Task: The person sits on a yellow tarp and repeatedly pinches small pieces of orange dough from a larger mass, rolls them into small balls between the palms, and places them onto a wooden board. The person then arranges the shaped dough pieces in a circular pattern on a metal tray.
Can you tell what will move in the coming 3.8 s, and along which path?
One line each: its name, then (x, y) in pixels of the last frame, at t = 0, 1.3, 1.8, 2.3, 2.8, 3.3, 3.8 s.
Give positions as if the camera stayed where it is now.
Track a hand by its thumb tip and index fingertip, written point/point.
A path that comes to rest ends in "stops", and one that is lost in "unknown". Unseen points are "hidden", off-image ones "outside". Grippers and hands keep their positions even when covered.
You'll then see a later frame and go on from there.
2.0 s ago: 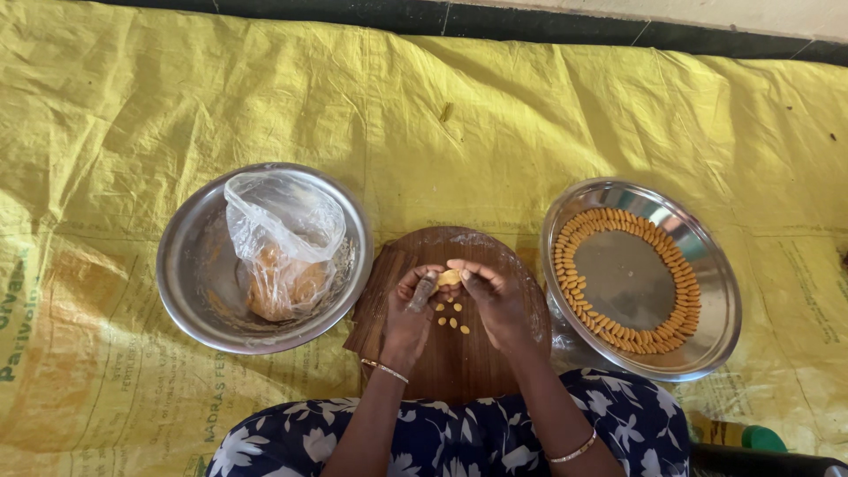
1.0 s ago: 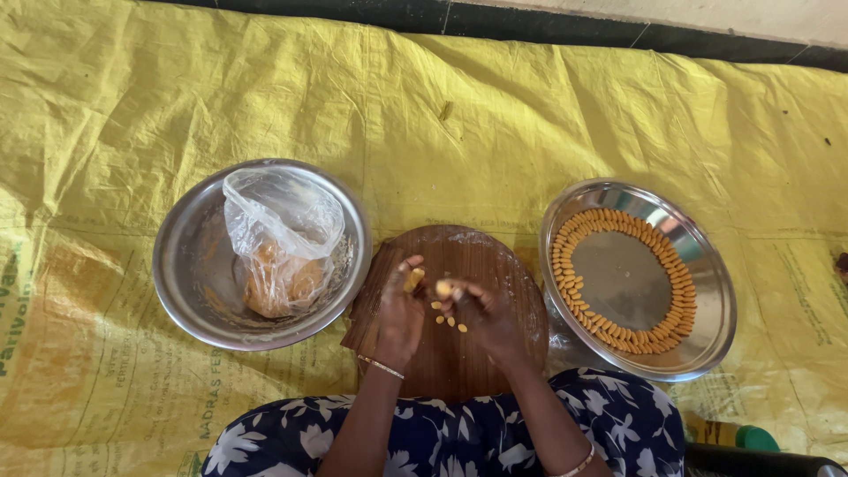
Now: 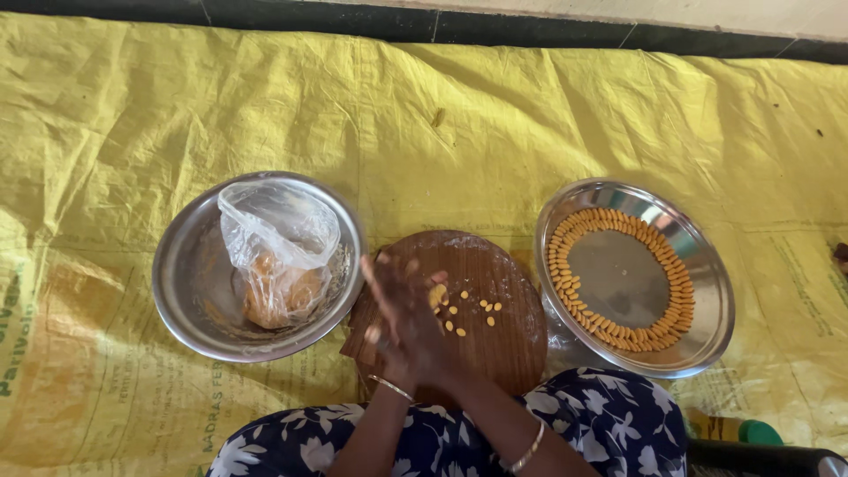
small lump of orange dough: (436, 294) (427, 277) (432, 283) (436, 285) (420, 285) (419, 279) hidden
left hand: (388, 287)/(417, 258) (425, 275)/(434, 261) (442, 289)/(442, 276) (427, 277)/(435, 278) (435, 287)/(436, 283) (392, 269)/(425, 265) (394, 267)/(421, 252)
right hand: (375, 321)/(376, 265) (452, 293)/(446, 267) (449, 289)/(445, 272) (447, 288)/(440, 278) (443, 297)/(442, 291) (418, 318)/(418, 315) (420, 284)/(411, 261)

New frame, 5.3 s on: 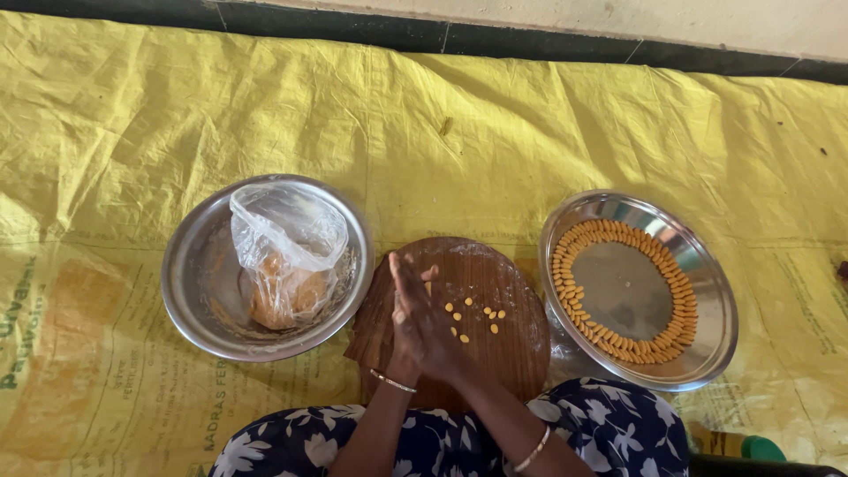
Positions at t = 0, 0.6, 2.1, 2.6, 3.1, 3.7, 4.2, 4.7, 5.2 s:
small lump of orange dough: (428, 286) (436, 282) (420, 280) (433, 275) (420, 278) (407, 281) (431, 297) (433, 288) (435, 290)
small oval dough pellet: hidden hidden (420, 318) (422, 320) hidden hidden hidden hidden (478, 374)
left hand: (392, 308)/(395, 260) (433, 284)/(436, 277) (389, 272)/(421, 265) (401, 274)/(440, 264) (385, 282)/(419, 253) (357, 273)/(405, 273) (363, 320)/(379, 278) (436, 288)/(442, 275) (441, 291)/(442, 286)
right hand: (407, 316)/(401, 269) (440, 294)/(434, 272) (427, 319)/(418, 314) (419, 294)/(420, 279) (382, 298)/(388, 240) (394, 330)/(391, 286) (386, 335)/(372, 288) (452, 294)/(444, 274) (444, 299)/(443, 289)

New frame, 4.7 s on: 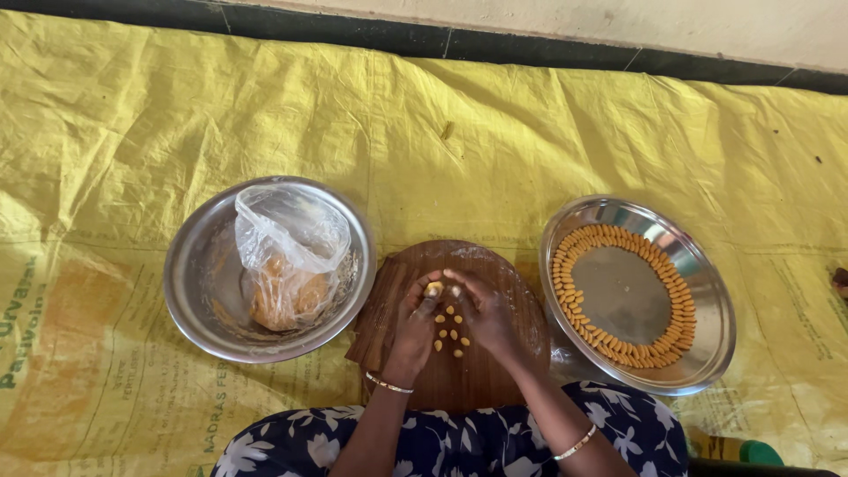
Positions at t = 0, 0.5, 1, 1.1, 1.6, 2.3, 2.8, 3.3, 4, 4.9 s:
small oval dough pellet: hidden hidden hidden hidden (451, 306) (416, 326) hidden hidden hidden (455, 384)
left hand: (437, 287)/(443, 275) (442, 290)/(443, 285) (439, 286)/(442, 282) (438, 284)/(440, 282) (436, 293)/(441, 286) (388, 271)/(435, 263) (392, 314)/(409, 264) (396, 290)/(414, 261) (375, 284)/(394, 256) (444, 293)/(447, 282)
right hand: (453, 294)/(445, 274) (445, 298)/(444, 288) (459, 293)/(452, 283) (458, 298)/(451, 287) (446, 312)/(439, 301) (433, 309)/(423, 298) (408, 302)/(403, 249) (412, 293)/(408, 248) (405, 333)/(392, 288) (448, 298)/(441, 283)

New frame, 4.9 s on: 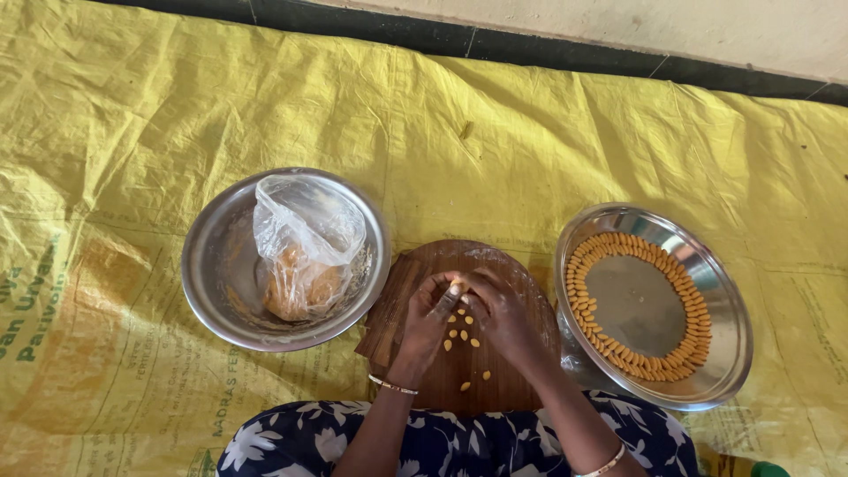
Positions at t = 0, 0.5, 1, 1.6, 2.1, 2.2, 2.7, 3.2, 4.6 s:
small lump of orange dough: (457, 284) (454, 286) (447, 284) (435, 272) (447, 273) (445, 273) (435, 275) (423, 277) (458, 283)
small oval dough pellet: hidden hidden hidden (445, 307) (439, 319) hidden hidden hidden (459, 330)
left hand: (458, 290)/(461, 280) (459, 289)/(460, 283) (458, 286)/(460, 280) (420, 270)/(438, 263) (417, 271)/(457, 266) (409, 279)/(440, 260) (386, 274)/(416, 265) (392, 293)/(420, 278) (463, 292)/(465, 282)
right hand: (462, 296)/(455, 281) (468, 291)/(465, 288) (475, 302)/(462, 285) (454, 316)/(445, 301) (437, 297)/(436, 279) (415, 301)/(415, 267) (395, 315)/(407, 266) (400, 335)/(390, 284) (462, 289)/(463, 285)

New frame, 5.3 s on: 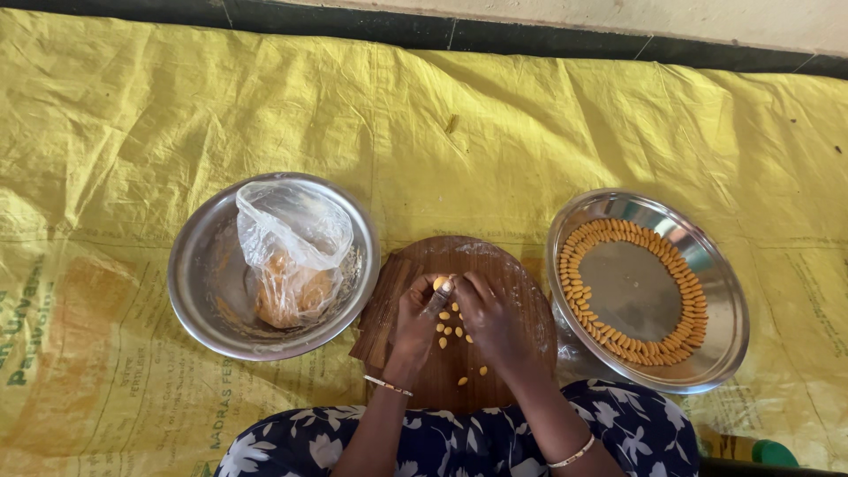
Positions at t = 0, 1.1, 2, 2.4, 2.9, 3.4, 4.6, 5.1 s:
small lump of orange dough: (440, 282) hidden hidden hidden (426, 273) (440, 279) hidden (394, 270)
small oval dough pellet: hidden (431, 323) hidden hidden (455, 345) stops
left hand: (450, 291)/(453, 283) (395, 277)/(444, 274) (402, 287)/(427, 272) (407, 282)/(431, 259) (432, 282)/(428, 265) (445, 284)/(443, 274) (402, 266)/(422, 267) (353, 281)/(402, 253)
right hand: (460, 290)/(456, 281) (440, 299)/(428, 276) (425, 289)/(416, 249) (416, 294)/(414, 244) (449, 285)/(437, 257) (450, 290)/(450, 277) (415, 288)/(410, 272) (389, 311)/(403, 256)

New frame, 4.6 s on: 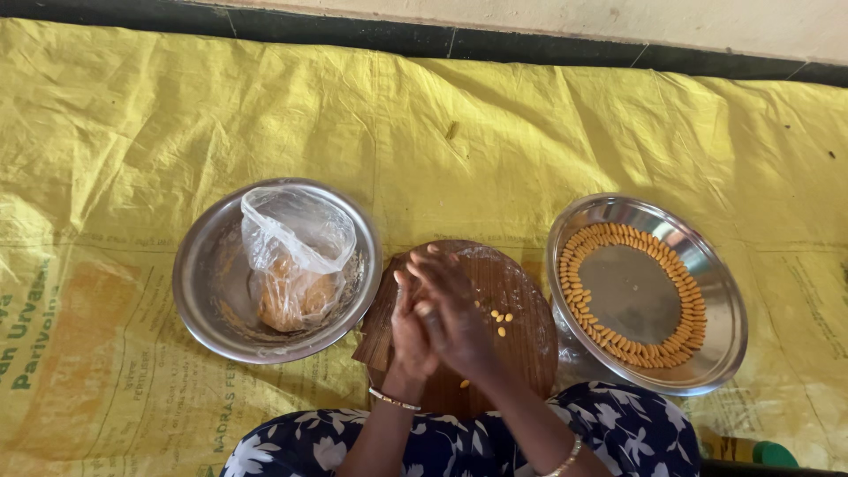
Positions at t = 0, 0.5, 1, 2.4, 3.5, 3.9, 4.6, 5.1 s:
small lump of orange dough: hidden (395, 274) (426, 279) (446, 284) (454, 291) (426, 287) hidden hidden
left hand: (403, 270)/(423, 271) (354, 285)/(402, 257) (374, 295)/(418, 258) (446, 288)/(449, 281) (453, 294)/(458, 291) (431, 297)/(435, 286) (401, 275)/(437, 272) (375, 280)/(418, 254)
right hand: (416, 292)/(411, 276) (391, 314)/(405, 259) (402, 339)/(398, 282) (453, 289)/(446, 277) (465, 304)/(460, 296) (453, 323)/(449, 315) (425, 290)/(422, 264) (393, 324)/(399, 269)

